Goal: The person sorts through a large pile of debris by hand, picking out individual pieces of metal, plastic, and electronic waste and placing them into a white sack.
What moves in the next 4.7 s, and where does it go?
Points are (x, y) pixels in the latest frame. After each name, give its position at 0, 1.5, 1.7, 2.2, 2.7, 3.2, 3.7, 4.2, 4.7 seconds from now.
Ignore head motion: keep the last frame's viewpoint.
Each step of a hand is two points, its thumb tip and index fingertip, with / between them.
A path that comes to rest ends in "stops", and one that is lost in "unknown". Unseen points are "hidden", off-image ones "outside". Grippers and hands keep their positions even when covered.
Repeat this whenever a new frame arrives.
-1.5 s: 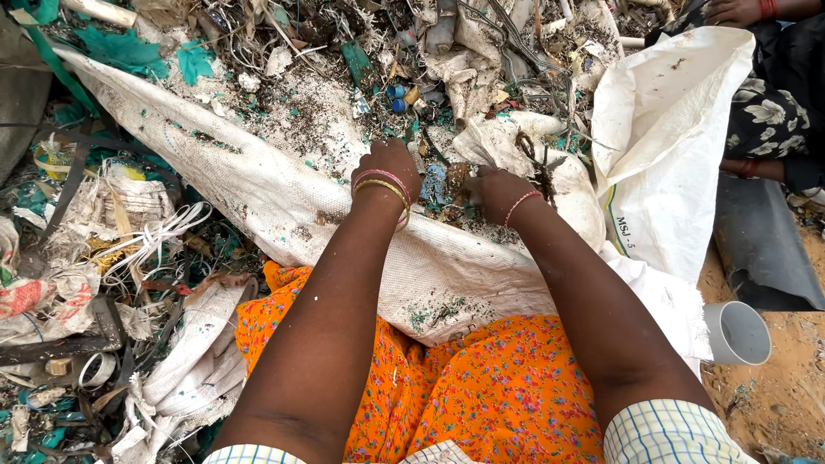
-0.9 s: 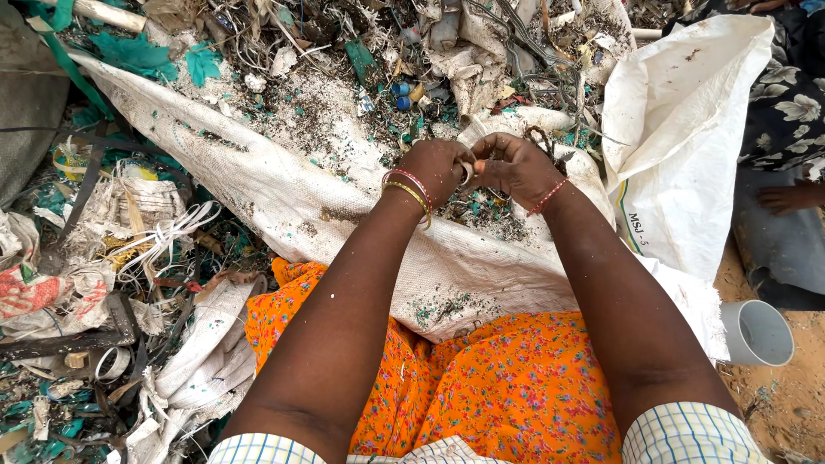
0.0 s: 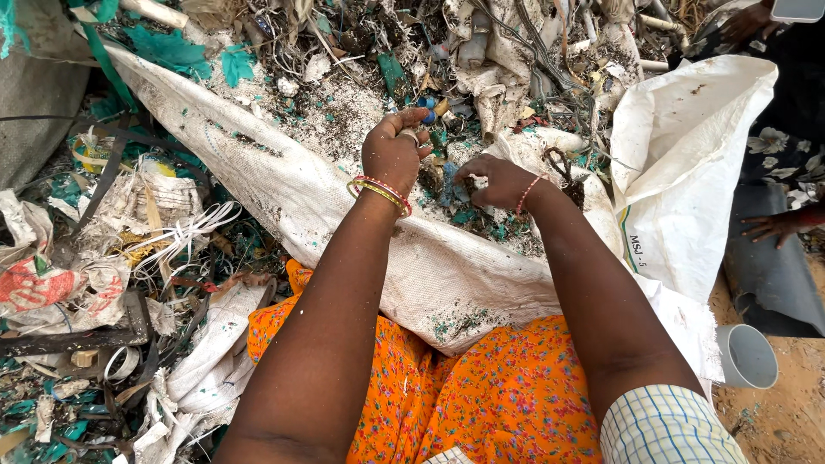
light blue wrapper scrap: (452, 184) hidden (504, 131) (46, 269) stops
dirty off-white rag: (516, 148) (516, 148) (516, 148) (516, 148) (501, 153) (491, 77) stops
small whitish plastic ring: (407, 137) (448, 160) (446, 163) (440, 168) (435, 174) hidden hidden hidden hidden
left hand: (412, 128)/(428, 112) (447, 159)/(458, 160) (437, 183)/(435, 187) (430, 182)/(432, 180) (432, 173)/(438, 177) (433, 169)/(438, 173) (424, 157)/(424, 159) (416, 160)/(415, 159) (499, 212)/(494, 203)
right hand: (472, 196)/(459, 174) (512, 187)/(514, 164) (519, 143)/(517, 120) (350, 145)/(342, 93) (507, 185)/(525, 150) (582, 44)/(580, 37) (450, 172)/(475, 159) (427, 180)/(426, 160) (519, 232)/(525, 192)

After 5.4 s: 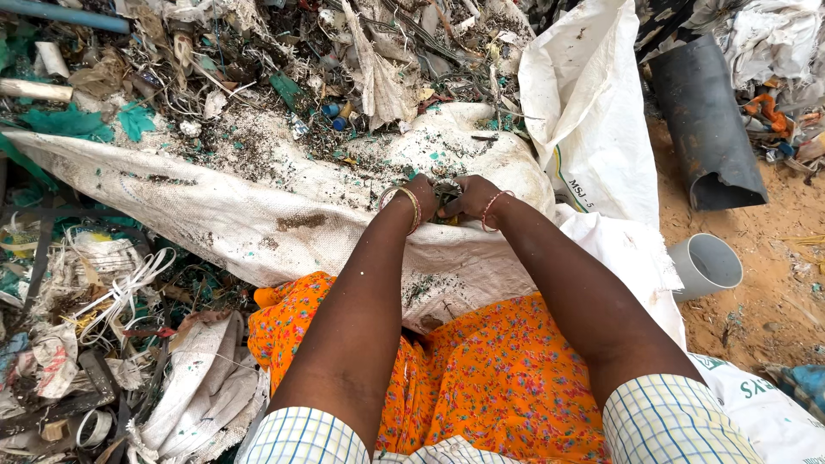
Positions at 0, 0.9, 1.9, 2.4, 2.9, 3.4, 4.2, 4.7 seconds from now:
plain white sack: (625, 264) (625, 264) (598, 284) (592, 286) (629, 294) (642, 300) (630, 300) (639, 309)
left hand: (429, 206)/(423, 190) outside (564, 369)/(560, 360) (596, 327)/(591, 315) (625, 321)/(590, 300) (598, 305)/(594, 280) (569, 312)/(561, 279) (588, 311)/(584, 277)
right hand: (440, 215)/(437, 197) (141, 260)/(142, 236) (581, 384)/(573, 379) (548, 301)/(540, 296) (606, 319)/(609, 311) (628, 343)/(652, 322) (741, 392)/(766, 361) (713, 363)/(744, 345)

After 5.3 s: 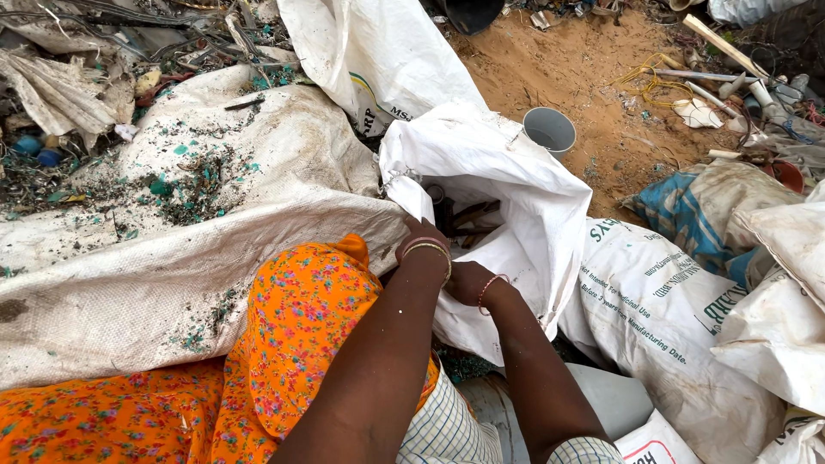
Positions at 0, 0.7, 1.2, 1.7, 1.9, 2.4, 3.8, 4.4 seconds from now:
left hand: (439, 253)/(417, 217) (440, 262)/(429, 236) (439, 250)/(417, 222) (432, 260)/(420, 239) (437, 259)/(427, 240) (448, 232)/(424, 209) outside outside
right hand: (446, 280)/(447, 276) (427, 198)/(409, 180) (490, 225)/(484, 202) (491, 167)/(510, 119) (473, 235)/(475, 212) (474, 259)/(474, 246) (32, 156)/(4, 134) outside

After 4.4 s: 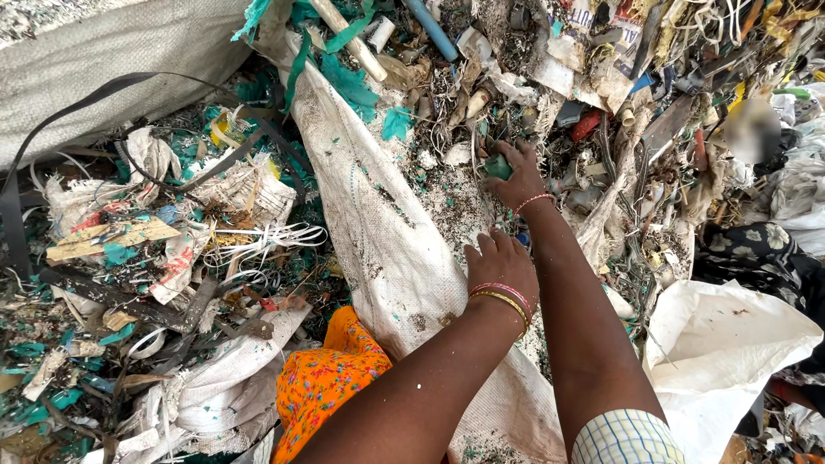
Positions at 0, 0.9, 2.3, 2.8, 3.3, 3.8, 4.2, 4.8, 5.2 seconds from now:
green tapered plastic piece: (498, 166) (654, 402) (680, 369) (756, 392) (774, 388) (731, 380) (643, 375) (658, 383) (729, 431)
dark gray plastic pipe fragment: hidden (646, 349) (626, 352) (607, 338) (613, 347) (607, 351) (592, 356) (635, 340) (696, 401)
left hand: (520, 264)/(503, 234) (614, 378)/(630, 305) (607, 366)/(627, 328) (609, 326)/(600, 332) (618, 334)/(607, 341) (620, 340)/(594, 330) (617, 352)/(584, 308) (627, 367)/(631, 323) (643, 409)/(659, 357)
right hand: (490, 185)/(500, 146) (628, 423)/(638, 369) (663, 383)/(682, 356) (731, 394)/(776, 384) (752, 396)/(798, 379) (720, 393)/(749, 363) (661, 388)/(644, 361) (664, 393)/(671, 360) (705, 435)/(700, 397)

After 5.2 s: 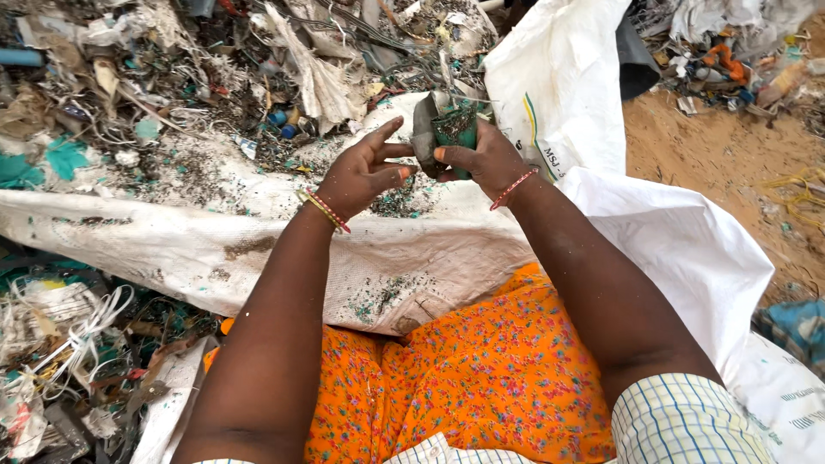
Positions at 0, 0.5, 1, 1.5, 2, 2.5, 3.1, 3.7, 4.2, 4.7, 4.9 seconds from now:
green tapered plastic piece: (456, 133) (624, 275) hidden hidden hidden hidden hidden hidden hidden hidden hidden
dark blue bottle cap: (289, 131) (289, 131) (289, 131) hidden hidden hidden (426, 165) (411, 161) (400, 164) (359, 115) (351, 115)
light blue plastic cap: (278, 117) (278, 117) (278, 117) (278, 117) (294, 138) (358, 119) (392, 128) (385, 125) (387, 126) (395, 126) (399, 130)
small black and white fitting: hidden hidden hidden hidden hidden hidden (410, 162) (397, 161) (387, 150) hidden hidden
short thin gray tube: hidden hidden hidden hidden hidden (382, 132) (326, 139) hidden hidden (319, 134) (315, 135)
small tan plastic chunk: hidden hidden hidden hidden hidden (367, 137) (350, 167) (341, 175) hidden hidden hidden
left hand: (404, 175)/(398, 124) (392, 173)/(388, 148) (348, 181)/(342, 166) (264, 169)/(257, 164) (276, 166)/(264, 157) (377, 159)/(353, 110) (349, 134)/(354, 136) (348, 139)/(358, 134) (403, 175)/(376, 154) (358, 129)/(345, 125) (350, 125)/(339, 126)
right hand: (439, 153)/(439, 125) (621, 272)/(635, 235) (417, 213)/(405, 199) (291, 128)/(289, 101) (325, 149)/(310, 133) (387, 99)/(370, 101) (411, 132)/(391, 123) (407, 123)/(387, 112) (414, 102)/(383, 121) (415, 107)/(389, 120) (415, 122)/(394, 117)

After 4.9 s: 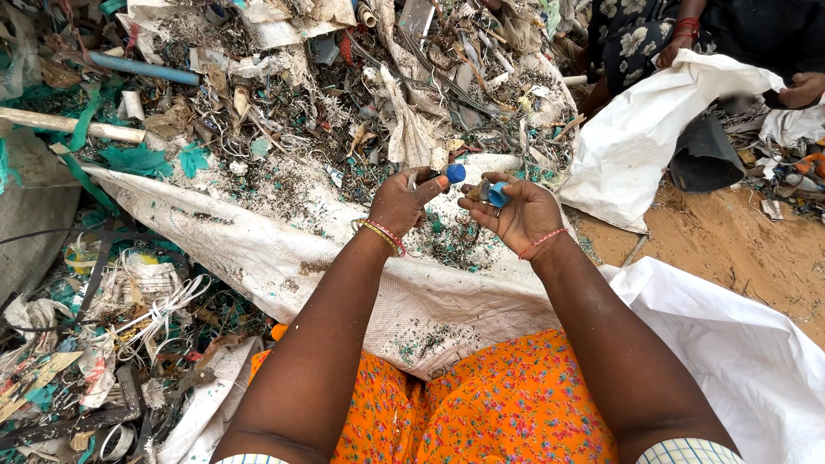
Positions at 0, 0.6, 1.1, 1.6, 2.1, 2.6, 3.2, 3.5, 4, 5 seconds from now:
light blue plastic cap: (498, 195) (492, 211) (526, 244) (509, 289) (671, 299) hidden hidden hidden hidden hidden
round dirt-filled cap: hidden (476, 194) (516, 199) (406, 169) hidden hidden hidden hidden hidden hidden
small black and white fitting: hidden hidden (468, 203) (482, 200) (432, 198) (502, 242) (533, 248) (549, 252) (576, 258) hidden
short thin gray tube: (412, 180) (433, 186) hidden hidden hidden (489, 225) (470, 243) (529, 236) hidden hidden
small tan plastic chunk: hidden hidden (432, 225) (420, 225) (409, 225) (442, 243) (483, 266) (469, 240) hidden hidden
left hand: (448, 179)/(434, 176) (462, 193)/(456, 185) (455, 198)/(460, 197) (468, 194)/(475, 199) (423, 190)/(428, 192) (498, 234)/(499, 229) (461, 192)/(503, 235) (449, 184)/(486, 209) (524, 239)/(514, 210) (495, 226)/(487, 225)
right hand: (505, 186)/(485, 177) (495, 182)/(478, 188) (539, 183)/(511, 213) (532, 198)/(500, 192) (642, 289)/(636, 282) (526, 239)/(528, 217) (494, 239)/(493, 222) (548, 236)/(554, 231) (587, 219)/(572, 230) (504, 220)/(501, 231)

